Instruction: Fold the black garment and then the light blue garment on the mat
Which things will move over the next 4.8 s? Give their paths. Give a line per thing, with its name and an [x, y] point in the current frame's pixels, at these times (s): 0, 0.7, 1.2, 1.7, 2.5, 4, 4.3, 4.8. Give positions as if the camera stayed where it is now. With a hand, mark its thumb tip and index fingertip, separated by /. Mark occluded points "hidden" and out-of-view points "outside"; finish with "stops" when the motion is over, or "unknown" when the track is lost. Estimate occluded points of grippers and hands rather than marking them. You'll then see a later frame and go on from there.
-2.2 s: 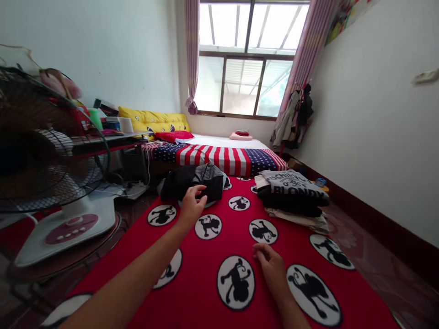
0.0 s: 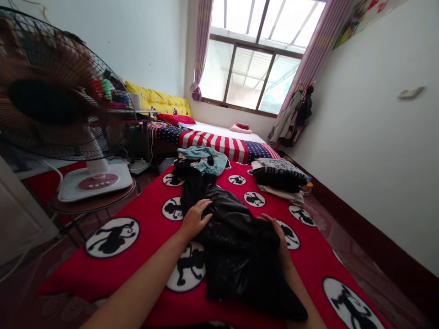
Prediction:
black long-sleeved garment: [237, 242] [249, 224] [270, 211] [219, 217] [216, 237] [190, 250] [204, 252] [257, 263]
left hand: [211, 214]/[213, 202] [206, 207]/[209, 201] [208, 205]/[208, 198] [185, 195]/[179, 189] [227, 243]/[229, 215] [168, 209]/[179, 212] [180, 213]/[192, 192] [201, 254]/[216, 243]

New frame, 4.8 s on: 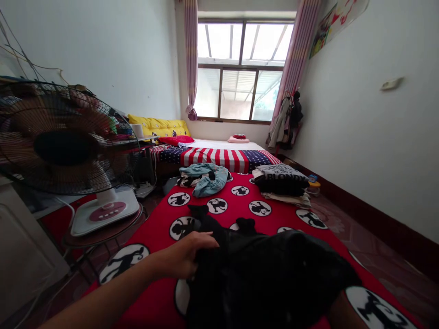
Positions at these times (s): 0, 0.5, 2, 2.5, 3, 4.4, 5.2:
black long-sleeved garment: [264, 274] [227, 234] [232, 233] [212, 264] [225, 243] [231, 226] [231, 225]
left hand: [209, 272]/[223, 259] [209, 191]/[209, 195] [210, 219]/[202, 206] [179, 248]/[195, 240] unknown

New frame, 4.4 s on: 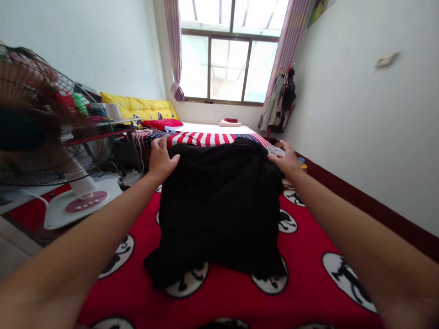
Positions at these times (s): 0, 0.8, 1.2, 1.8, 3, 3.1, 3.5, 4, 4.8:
black long-sleeved garment: [219, 210] [220, 209] [219, 208] [216, 209] [232, 178] [234, 184] [229, 188] stops
left hand: [182, 160]/[174, 141] [204, 211]/[201, 201] [204, 213]/[203, 203] [160, 251]/[174, 235] [185, 160]/[192, 156] [200, 186]/[204, 183] [189, 205]/[195, 203] [182, 192]/[184, 184] [150, 191]/[153, 186]
right hand: [266, 158]/[275, 146] [256, 211]/[251, 208] [254, 212]/[250, 210] [267, 274]/[259, 242] unknown

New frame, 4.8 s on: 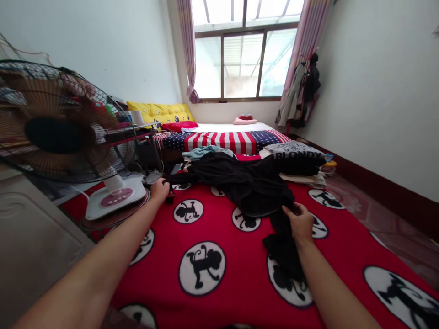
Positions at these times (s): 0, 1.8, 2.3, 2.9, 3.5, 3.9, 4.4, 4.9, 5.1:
black long-sleeved garment: [244, 185] [227, 213] [225, 213] [221, 207] [222, 215] [222, 214] [241, 211] [233, 233] [235, 232]
left hand: [169, 187]/[170, 183] [139, 220]/[147, 215] [156, 224]/[169, 217] [156, 209]/[157, 206] [161, 207]/[164, 203] [159, 207]/[160, 204] unknown
right hand: [282, 204]/[289, 202] [287, 243]/[282, 236] [327, 220]/[325, 209] [283, 241]/[282, 240] [272, 281]/[266, 239] [281, 260]/[269, 250] [367, 225]/[339, 213] [355, 287]/[344, 282] [302, 249]/[290, 237]

